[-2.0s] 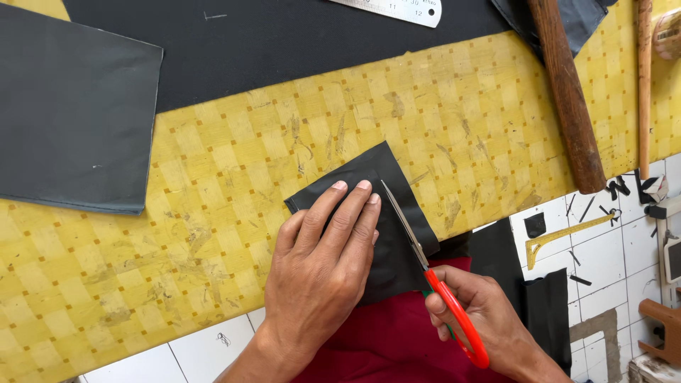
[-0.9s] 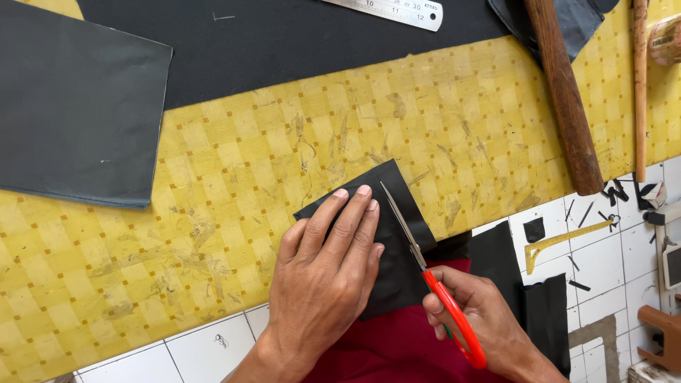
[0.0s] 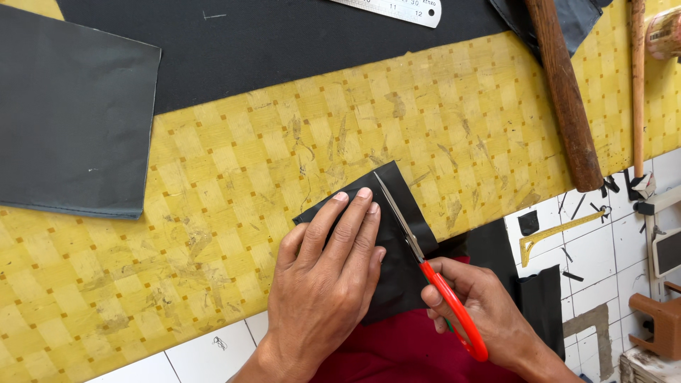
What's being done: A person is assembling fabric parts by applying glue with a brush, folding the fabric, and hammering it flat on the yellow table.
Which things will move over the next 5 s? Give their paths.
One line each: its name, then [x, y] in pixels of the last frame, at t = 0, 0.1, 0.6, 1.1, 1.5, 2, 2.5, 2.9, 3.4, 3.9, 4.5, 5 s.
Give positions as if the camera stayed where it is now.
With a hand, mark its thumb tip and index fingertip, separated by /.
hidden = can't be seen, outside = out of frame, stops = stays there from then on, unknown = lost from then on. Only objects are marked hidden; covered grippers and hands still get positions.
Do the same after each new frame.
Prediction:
scissors with red and green handles: [425, 265] [425, 265] [424, 262] [426, 264] [424, 263] [422, 262] [419, 259] [512, 249] [504, 87] [510, 80] [502, 76] [502, 76]
folded black fabric rectangle with seam: [370, 236] [370, 236] [370, 237] [370, 235] [370, 235] [374, 238] [375, 238] [360, 249] [341, 134] [339, 126] [328, 129] [319, 128]
left hand: [379, 248]/[376, 214] [380, 248]/[376, 214] [380, 249]/[376, 214] [380, 249]/[377, 214] [381, 247]/[378, 214] [383, 249]/[383, 215] [385, 250]/[384, 219] [360, 324]/[370, 257] [338, 159]/[321, 83] [290, 169]/[291, 154] [293, 196]/[287, 176] [290, 168]/[270, 133]
right hand: [422, 296]/[419, 295] [422, 295]/[419, 297] [420, 292]/[427, 303] [424, 291]/[430, 303] [421, 290]/[426, 302] [422, 291]/[426, 301] [417, 287]/[423, 301] [506, 273]/[488, 267] [502, 147]/[536, 114] [505, 125]/[503, 107] [403, 184]/[395, 145] [367, 168]/[353, 120]

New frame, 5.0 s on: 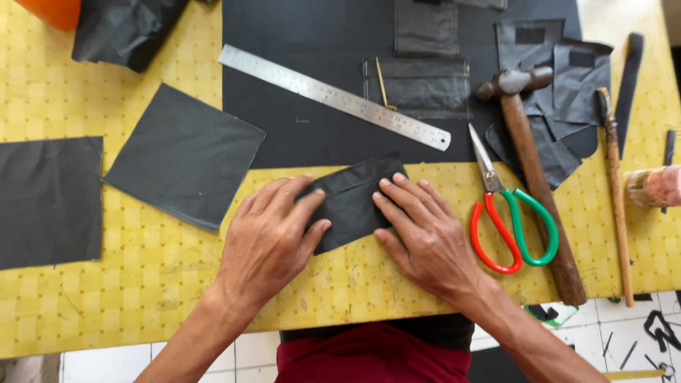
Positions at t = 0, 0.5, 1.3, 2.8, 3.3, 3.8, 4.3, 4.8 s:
folded black fabric rectangle with seam: [353, 202] [361, 207] [368, 215] [226, 144] stops
square black fabric sheet: [185, 155] [185, 155] [198, 157] hidden hidden [359, 228] stops
black fabric pouch with velcro flap: [581, 83] [581, 83] [581, 83] [581, 83] [581, 83] [581, 83] [568, 96] [557, 112]
left hand: [326, 224]/[319, 198] [328, 227]/[320, 213] [202, 242]/[196, 225] unknown
right hand: [379, 236]/[376, 201] [373, 246]/[374, 217] [365, 228]/[364, 193] [333, 154]/[321, 136] [664, 108]/[664, 91] [591, 63]/[582, 25] [571, 67]/[558, 63] [553, 97]/[539, 65]

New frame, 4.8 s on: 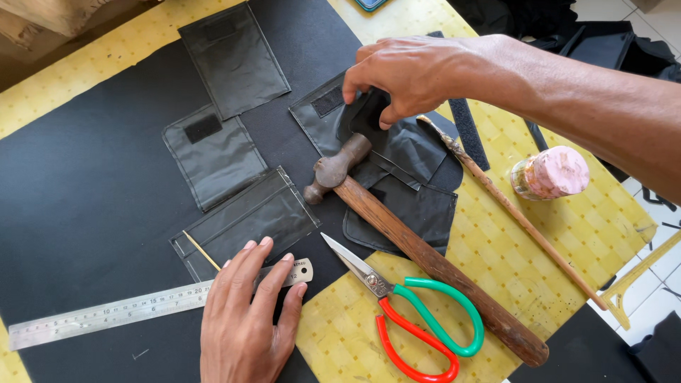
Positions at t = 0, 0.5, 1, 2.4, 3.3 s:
black fabric pouch with velcro flap: [400, 144] [400, 139] [325, 62] [195, 290] outside
long wooden glue brush: [511, 211] [511, 211] [474, 204] [408, 299] [408, 299]
left hand: [300, 288]/[289, 265] [300, 289]/[290, 266] [292, 279]/[230, 231] [140, 299]/[162, 291] outside
right hand: [386, 133]/[354, 109] [385, 133]/[371, 120] [352, 61]/[347, 39] [237, 277]/[233, 278] [234, 273]/[229, 268]

